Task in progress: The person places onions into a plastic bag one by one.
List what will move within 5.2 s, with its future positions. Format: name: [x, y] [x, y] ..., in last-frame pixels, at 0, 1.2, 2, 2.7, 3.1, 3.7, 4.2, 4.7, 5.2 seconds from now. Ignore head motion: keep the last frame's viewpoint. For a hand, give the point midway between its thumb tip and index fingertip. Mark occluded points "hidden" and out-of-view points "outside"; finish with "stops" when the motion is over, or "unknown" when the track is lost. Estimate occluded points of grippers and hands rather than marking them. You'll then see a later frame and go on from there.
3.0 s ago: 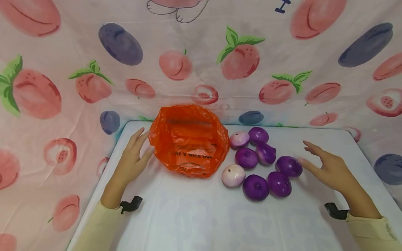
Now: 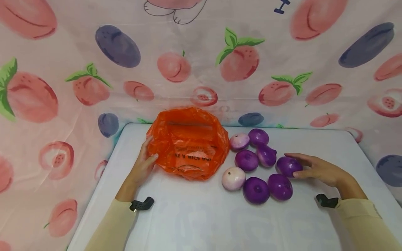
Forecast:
purple onion: [288, 167] [283, 151] [249, 140] [222, 135] [211, 134] [194, 132] [183, 130] [178, 129] [169, 124]
right hand: [289, 164] [284, 148] [248, 137] [221, 131] [210, 130] [192, 130] [181, 127] [177, 125] [169, 121]

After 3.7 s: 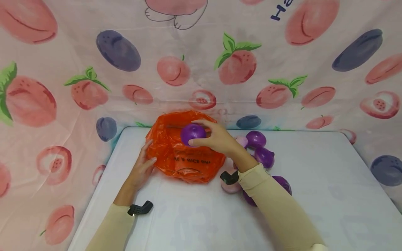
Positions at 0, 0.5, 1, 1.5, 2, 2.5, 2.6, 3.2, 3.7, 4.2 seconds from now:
purple onion: [193, 135] [183, 133] [178, 132] [169, 128] [173, 131] [175, 134] stops
right hand: [191, 132] [180, 130] [176, 129] [168, 124] [173, 127] [173, 132] stops

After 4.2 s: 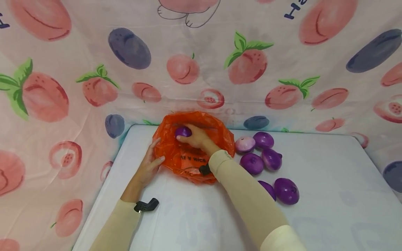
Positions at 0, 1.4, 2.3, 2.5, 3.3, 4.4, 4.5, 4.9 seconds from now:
right hand: [181, 130] [211, 116] [262, 125] [271, 131] [277, 151] [273, 157] stops

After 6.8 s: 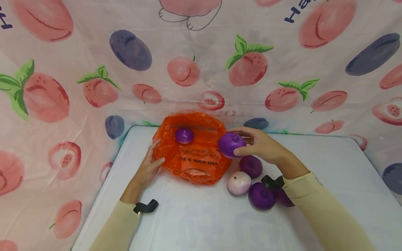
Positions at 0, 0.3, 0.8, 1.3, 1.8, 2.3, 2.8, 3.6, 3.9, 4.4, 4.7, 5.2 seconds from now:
purple onion with pointed tip: [232, 145] [222, 141] [207, 136] [196, 137] [193, 138] [189, 141] [187, 146] [184, 153] stops
right hand: [231, 142] [221, 138] [204, 132] [195, 132] [191, 135] [187, 138] [186, 142] [182, 149] [182, 149] [182, 149] stops

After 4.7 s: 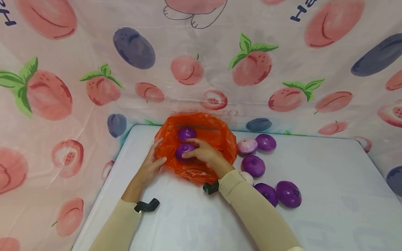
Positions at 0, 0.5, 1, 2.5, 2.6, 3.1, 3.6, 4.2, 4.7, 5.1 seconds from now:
right hand: [185, 147] [185, 145] [194, 139] [282, 163] [283, 166] [285, 175] [286, 182] stops

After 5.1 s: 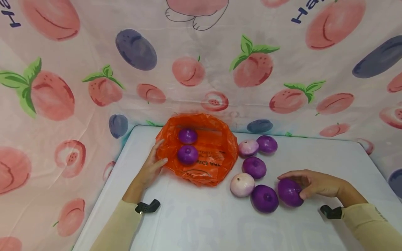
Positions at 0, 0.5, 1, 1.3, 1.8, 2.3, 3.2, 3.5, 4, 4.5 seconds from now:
purple onion: [290, 192] [282, 185] [266, 173] [255, 169] [236, 161] [215, 155] [187, 156] [184, 157] stops
right hand: [288, 185] [280, 177] [264, 166] [253, 161] [235, 153] [213, 147] [187, 147] [184, 149] stops

